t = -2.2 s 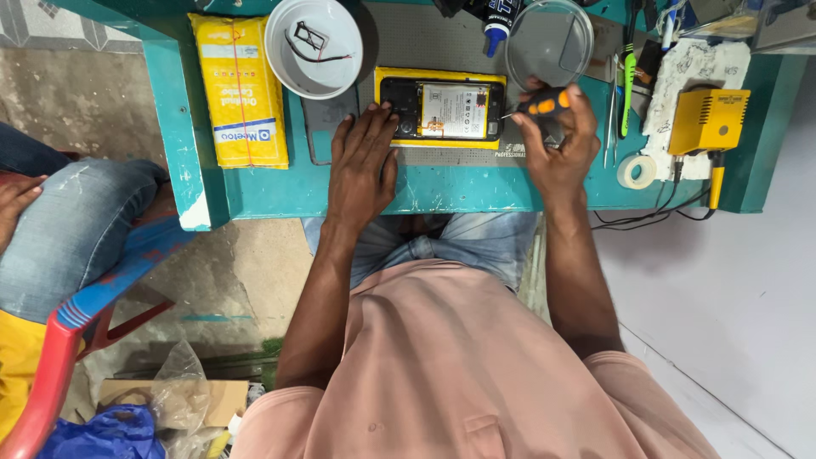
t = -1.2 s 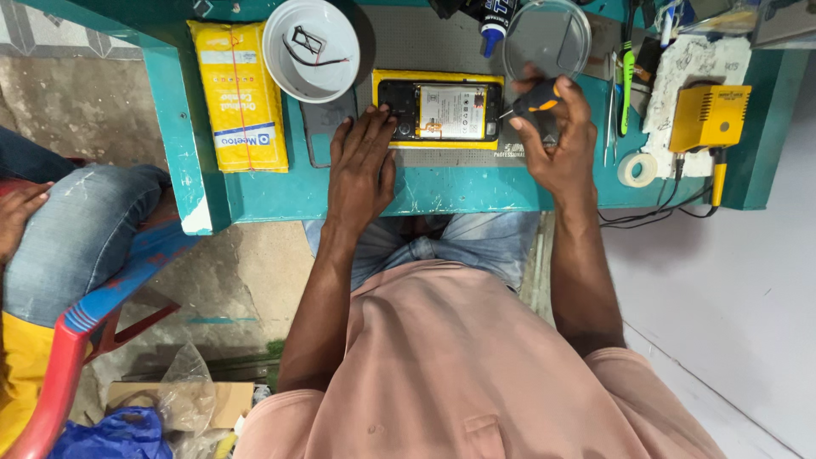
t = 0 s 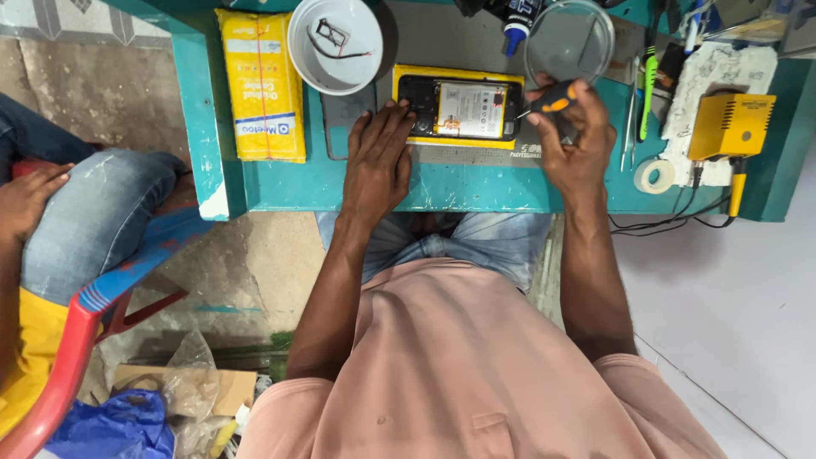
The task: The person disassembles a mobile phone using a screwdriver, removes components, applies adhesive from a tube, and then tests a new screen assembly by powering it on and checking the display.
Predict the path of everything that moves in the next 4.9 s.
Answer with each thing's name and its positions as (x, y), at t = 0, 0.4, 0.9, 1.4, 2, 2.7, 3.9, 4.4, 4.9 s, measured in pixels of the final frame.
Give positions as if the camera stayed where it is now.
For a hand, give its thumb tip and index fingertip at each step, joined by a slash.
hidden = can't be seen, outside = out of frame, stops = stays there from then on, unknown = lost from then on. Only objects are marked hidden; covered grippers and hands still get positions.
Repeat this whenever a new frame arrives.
black and orange screwdriver: (552, 99) (557, 94) (561, 98) (562, 99) (637, 106) (632, 136) stops
left hand: (403, 148)/(409, 116) (404, 147)/(410, 115) (392, 152)/(409, 112) (392, 153)/(410, 113) (328, 70)/(328, 58) (339, 26)/(340, 22) (319, 70)/(318, 37) (320, 72)/(314, 75) (320, 65)/(313, 77)
right hand: (526, 114)/(577, 74) (538, 112)/(577, 75) (533, 116)/(588, 73) (530, 111)/(587, 74) (589, 112)/(697, 108) (598, 136)/(689, 136) (596, 134)/(685, 134) stops

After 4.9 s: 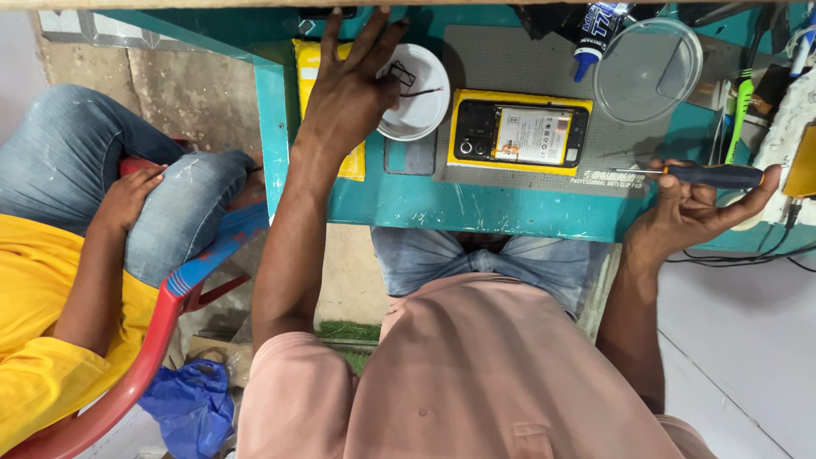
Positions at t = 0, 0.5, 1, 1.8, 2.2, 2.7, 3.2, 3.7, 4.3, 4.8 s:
black and orange screwdriver: (705, 175) (705, 180) (706, 182) (707, 190) (715, 192) (720, 194) (713, 186) (710, 180) (684, 204) (572, 204)
white plastic bowl with small parts: (404, 92) (401, 101) (394, 102) (386, 112) (392, 111) (401, 109) stops
left hand: (386, 96)/(379, 107) (380, 106)/(376, 104) (385, 93)/(375, 111) (378, 104)/(371, 120) (383, 110)/(373, 118) (377, 95)/(369, 83) (370, 104)/(373, 110) (469, 209)/(471, 200) (473, 209)/(482, 195) (476, 206)/(479, 198)
right hand: (663, 178)/(766, 184) (668, 179)/(770, 187) (669, 180)/(771, 191) (672, 188)/(767, 196) (683, 192)/(774, 203) (688, 188)/(780, 199) (681, 183)/(777, 195) (675, 173)/(773, 187) (649, 198)/(755, 211) (544, 204)/(624, 192)

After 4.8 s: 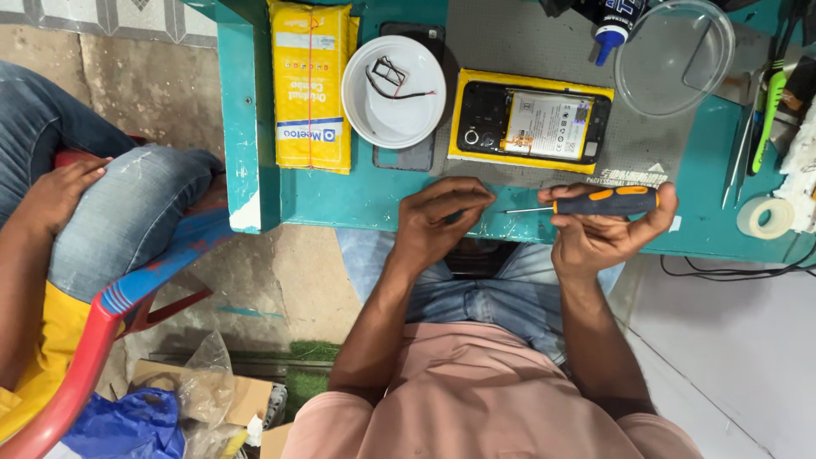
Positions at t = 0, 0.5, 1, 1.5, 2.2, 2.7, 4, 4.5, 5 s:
black and orange screwdriver: (597, 203) (601, 200) (583, 215) (580, 216) (575, 217) (680, 189) (711, 133) (725, 124) (727, 114)
left hand: (484, 204)/(489, 194) (486, 203)/(493, 191) (490, 204)/(488, 162) (485, 200)/(443, 136) (487, 199)/(445, 135) (577, 176)/(580, 121) (596, 129)/(652, 73) (584, 122)/(644, 59) (594, 117)/(639, 53)
right hand: (562, 203)/(663, 189) (565, 205)/(668, 188) (546, 212)/(648, 219) (538, 208)/(638, 221) (541, 206)/(634, 219) (628, 179)/(766, 198) (653, 140)/(788, 140) (668, 122)/(808, 130) (668, 110)/(808, 111)

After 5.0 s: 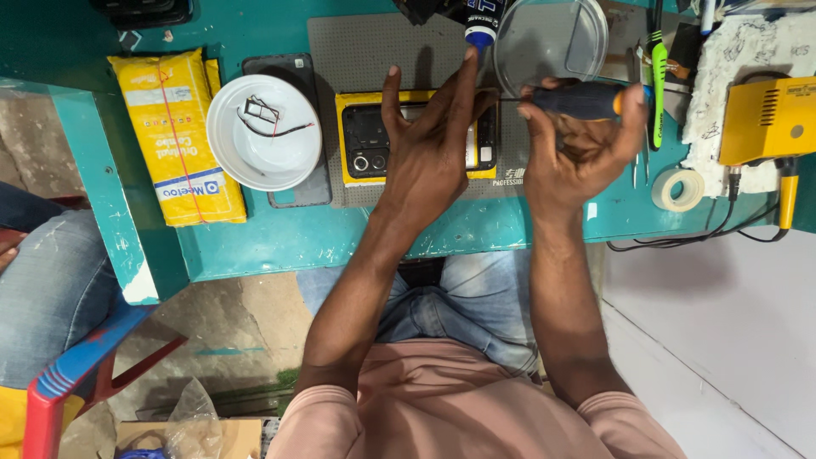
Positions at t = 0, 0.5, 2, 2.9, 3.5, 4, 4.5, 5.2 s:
black and orange screwdriver: (576, 101) (564, 96) (562, 55) (557, 68) (544, 69) (533, 70) (546, 70) (547, 66)
left hand: (464, 120)/(465, 57) (458, 122)/(471, 58) (279, 175)/(263, 167) (299, 208)/(198, 101) (374, 214)/(358, 187) (376, 216)/(370, 189) (405, 216)/(380, 169) (403, 211)/(381, 168)
right hand: (531, 102)/(637, 90) (522, 103)/(625, 81) (521, 83)/(596, 23) (514, 89)/(594, 34) (513, 102)/(568, 41) (501, 95)/(550, 40) (500, 93)/(576, 35) (521, 90)/(576, 38)

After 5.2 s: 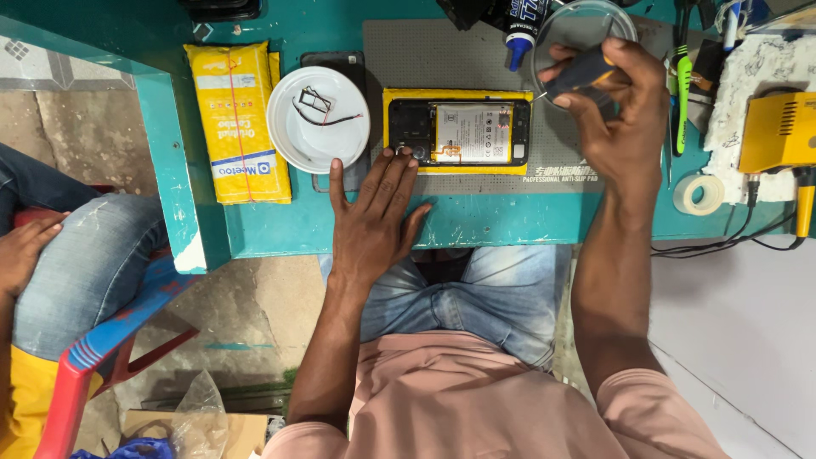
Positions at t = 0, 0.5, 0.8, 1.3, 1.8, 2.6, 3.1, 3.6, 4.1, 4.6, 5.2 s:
black and orange screwdriver: (576, 74) (581, 71) (573, 73) (574, 69) (566, 71) (600, 76) (614, 81) (614, 82) (368, 197) (362, 185) (354, 172)
white plastic bowl with small parts: (319, 120) (319, 120) (319, 120) (319, 120) (319, 120) (319, 120) (319, 120) (327, 145) (330, 151) stops
left hand: (429, 205)/(414, 163) (427, 202)/(413, 161) (427, 204)/(413, 161) (427, 203)/(415, 162) (426, 202)/(414, 161) (366, 183)/(343, 143) (350, 168)/(256, 100) (352, 185)/(288, 134) (357, 193)/(279, 143) (350, 205)/(275, 152) (359, 193)/(272, 151)
right hand: (550, 96)/(606, 49) (538, 92)/(608, 33) (541, 98)/(595, 46) (524, 98)/(603, 40) (532, 91)/(589, 44) (558, 87)/(648, 56) (565, 86)/(658, 71) (573, 89)/(662, 71) (370, 207)/(374, 197) (353, 186)/(347, 180) (363, 193)/(354, 187)

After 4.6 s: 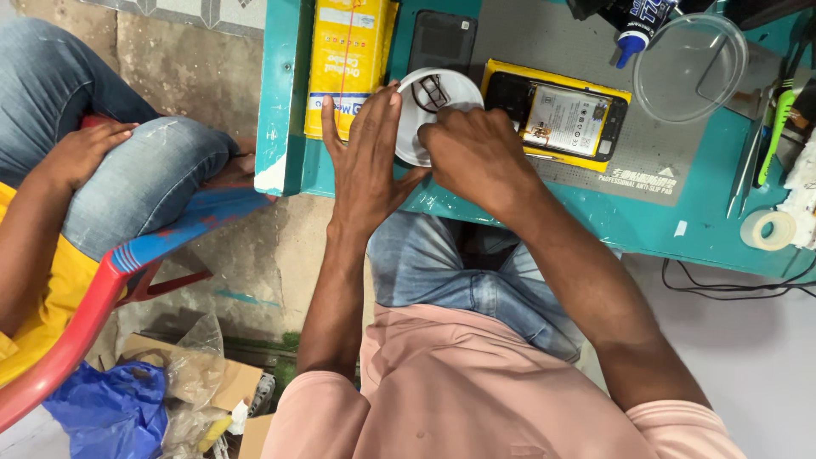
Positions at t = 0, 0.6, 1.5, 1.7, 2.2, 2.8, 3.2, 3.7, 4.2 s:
black and orange screwdriver: (454, 150) (445, 138) (446, 134) (452, 121) (463, 110) (466, 109) (473, 109) (473, 116) (471, 118)
left hand: (427, 172)/(393, 95) (440, 162)/(391, 92) (440, 161)/(385, 83) (440, 170)/(387, 81) (434, 144)/(423, 119) (432, 133)/(430, 128) stops
right hand: (441, 151)/(435, 145) (448, 161)/(439, 154) (450, 159)/(442, 145) (453, 144)/(447, 134) (443, 133)/(442, 121) (437, 127)/(437, 120) (444, 130)/(434, 122) (434, 132)/(434, 121) (450, 133)/(444, 126)

